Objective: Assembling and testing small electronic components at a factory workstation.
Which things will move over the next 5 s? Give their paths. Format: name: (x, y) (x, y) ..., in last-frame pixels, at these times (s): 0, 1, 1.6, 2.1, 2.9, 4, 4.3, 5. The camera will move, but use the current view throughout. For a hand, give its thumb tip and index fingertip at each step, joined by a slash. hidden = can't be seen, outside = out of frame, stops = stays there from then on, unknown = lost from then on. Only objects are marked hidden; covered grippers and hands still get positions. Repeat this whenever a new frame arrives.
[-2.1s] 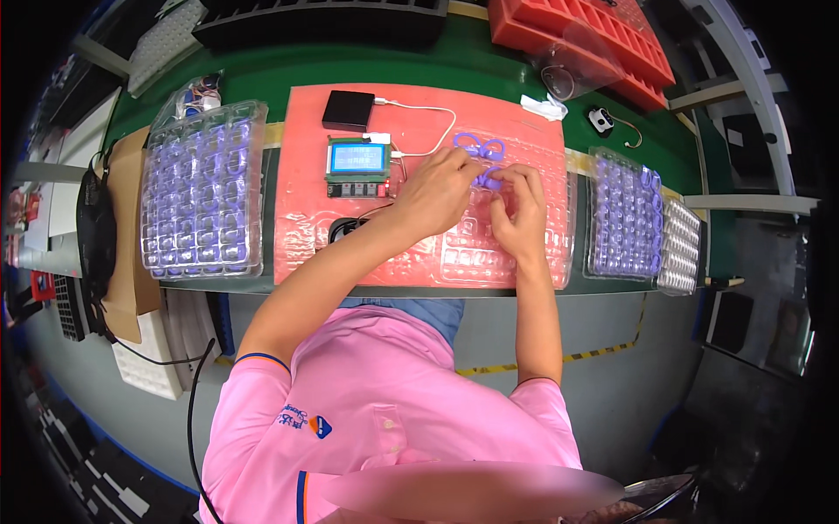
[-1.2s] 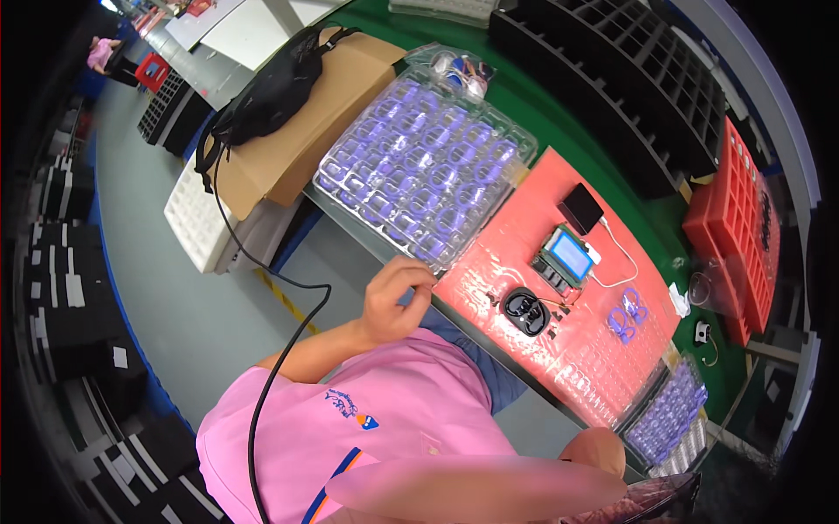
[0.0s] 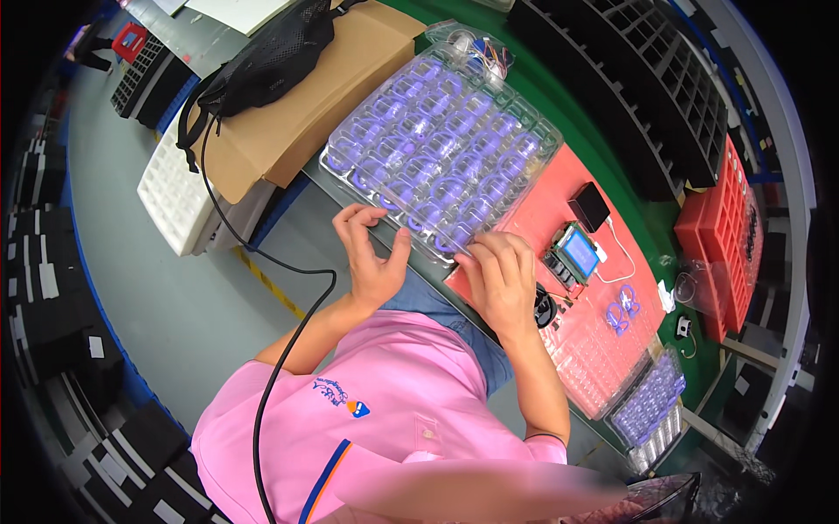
purple ear-hook earbud: (620, 325) (620, 325) (620, 325) (618, 328) (633, 343) (618, 326) stops
left hand: (401, 231)/(382, 210) (367, 195)/(354, 199) (587, 327)/(601, 327) (600, 321)/(606, 317) (626, 313)/(626, 306) (603, 319)/(616, 313) (602, 325)/(615, 316) (613, 298)/(624, 295)
right hand: (464, 259)/(473, 246) (438, 270)/(454, 250) (620, 344)/(631, 335) (609, 336)/(619, 327) (636, 350)/(637, 336) (607, 337)/(617, 328) (614, 340)/(624, 330) (624, 314)/(629, 307)

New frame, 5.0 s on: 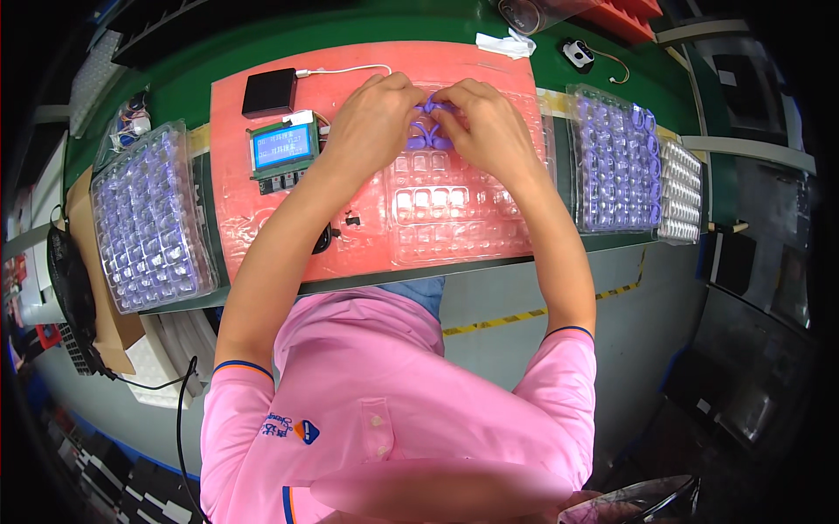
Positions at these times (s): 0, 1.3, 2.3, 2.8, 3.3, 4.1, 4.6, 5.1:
clear plastic tray lid: (152, 219) (152, 219) (152, 219) (152, 219) (152, 219) (151, 223) (144, 180) (258, 28)
left hand: (409, 116)/(420, 98) (413, 110)/(419, 90) (381, 141)/(398, 120) (226, 257)/(229, 249) (136, 313)/(124, 313) (130, 305)/(121, 295) (122, 319)/(100, 308) (161, 293)/(145, 294)
right hand: (444, 113)/(443, 101) (444, 112)/(442, 97) (461, 108)/(455, 96) (468, 109)/(469, 99) (262, 214)/(244, 188) (234, 284)/(215, 268) (254, 258)/(243, 256) (325, 156)/(330, 147)

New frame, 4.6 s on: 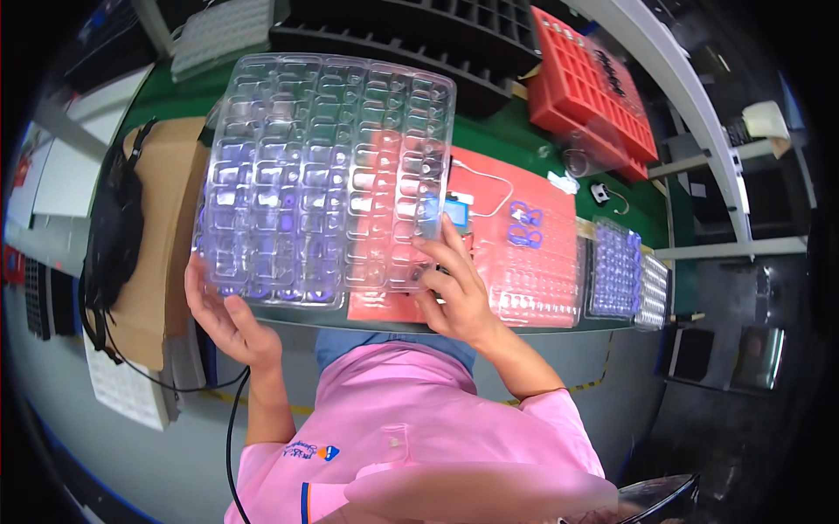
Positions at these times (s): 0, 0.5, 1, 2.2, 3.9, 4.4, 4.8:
clear plastic tray lid: (328, 173) (466, 118) (563, 161) (658, 193) hidden hidden hidden
left hand: (221, 295)/(189, 269) (261, 291)/(244, 284) (279, 303)/(274, 295) (315, 308)/(321, 309) (356, 312)/(368, 300) (324, 310)/(333, 304) (298, 310)/(304, 298)
right hand: (414, 287)/(424, 280) (498, 231)/(514, 227) (566, 253)/(583, 250) (655, 215)/(662, 221) unknown

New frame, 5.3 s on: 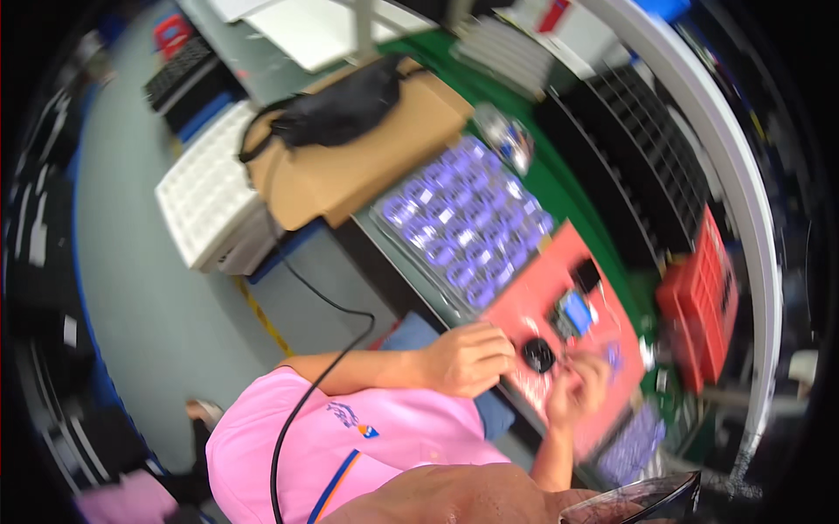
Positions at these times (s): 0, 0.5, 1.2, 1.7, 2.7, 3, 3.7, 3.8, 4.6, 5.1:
purple ear-hook earbud: (481, 293) (481, 293) (481, 293) (481, 293) (481, 293) (471, 294) (506, 312) (508, 316) (507, 330) (529, 351)
purple ear-hook earbud: hidden hidden hidden hidden hidden hidden hidden hidden (672, 418) (549, 372)
left hand: (498, 369)/(505, 367) (487, 438)/(495, 432) (462, 467)/(512, 447) (468, 467)/(507, 448) (477, 292)/(484, 284) (466, 284)/(469, 278) (501, 301)/(503, 295) (504, 304)/(506, 298) (503, 318)/(507, 314) (526, 340)/(529, 337)
right hand: (566, 367)/(570, 362) (528, 389)/(523, 376) (503, 384)/(490, 391) (509, 385)/(494, 393) (518, 392)/(515, 393) (524, 404)/(527, 402) (645, 475)/(638, 475) (655, 459)/(654, 457) (671, 424)/(674, 424) (556, 377)/(560, 371)

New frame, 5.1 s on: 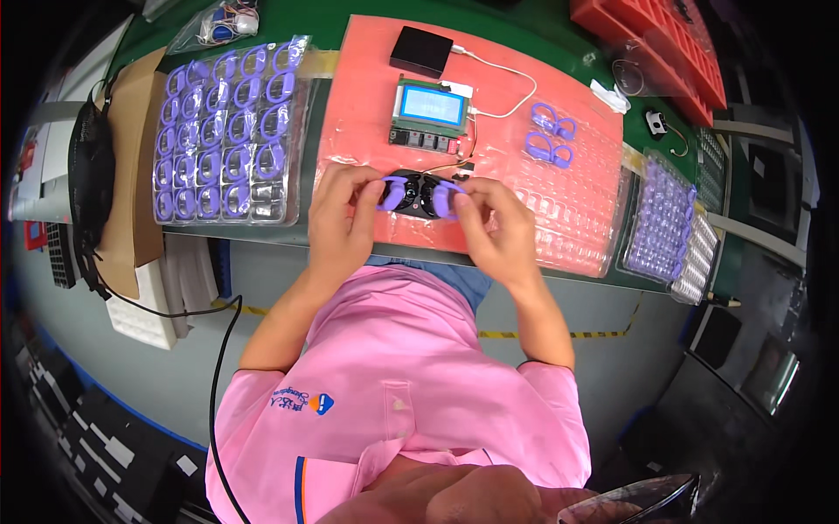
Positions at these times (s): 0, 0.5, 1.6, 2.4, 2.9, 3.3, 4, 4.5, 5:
purple ear-hook earbud: (392, 194) (407, 190) hidden hidden (403, 179) (403, 179) (400, 187) (402, 195) (388, 189)
left hand: (375, 185)/(376, 180) (393, 181)/(388, 170) (415, 221)/(407, 195) (397, 204)/(392, 197) (395, 195)/(393, 197) (394, 195)/(392, 197) (403, 206)/(404, 180) (402, 211)/(411, 177) (390, 208)/(385, 173)
right hand: (463, 197)/(463, 186) (472, 184)/(466, 167) unknown

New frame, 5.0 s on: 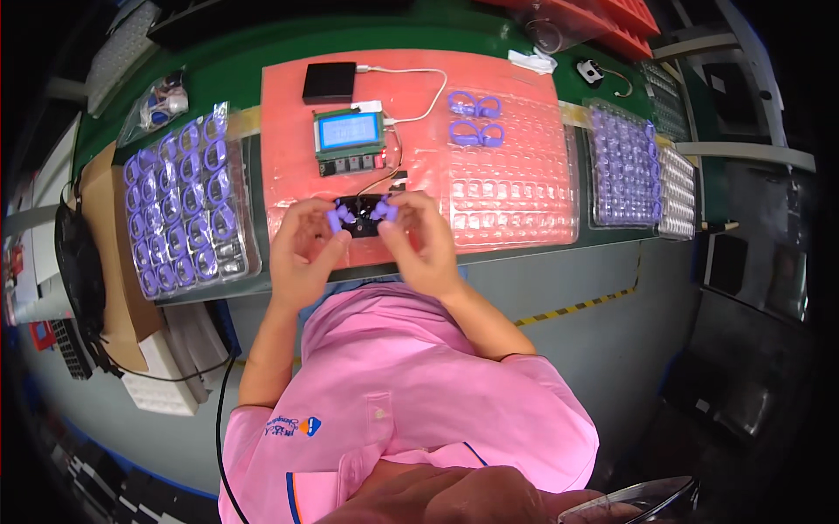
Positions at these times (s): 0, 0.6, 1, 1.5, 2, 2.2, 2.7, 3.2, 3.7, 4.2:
purple ear-hook earbud: (338, 217) (407, 224) (431, 182) (475, 169) (473, 165) (473, 165) (473, 165) (473, 165) hidden hidden
purple ear-hook earbud: (384, 210) (451, 220) (503, 168) (496, 169) (497, 166) (497, 166) (497, 166) (497, 166) hidden hidden
left hand: (343, 235)/(330, 203) (386, 237)/(398, 189) (423, 197)/(432, 172) (463, 180)/(479, 159) (341, 120)/(441, 104) (289, 130)/(407, 92) (218, 206)/(327, 128) (234, 233)/(229, 237) (231, 208)/(224, 205) (236, 209)/(229, 200)
right hand: (382, 227)/(388, 200) (470, 232)/(458, 191) (510, 181)/(514, 163) (502, 185)/(499, 163) (543, 188)/(558, 156) (535, 233)/(558, 166) (311, 315)/(291, 237) (416, 177)/(423, 157) (417, 198)/(427, 204) (412, 206)/(426, 216)

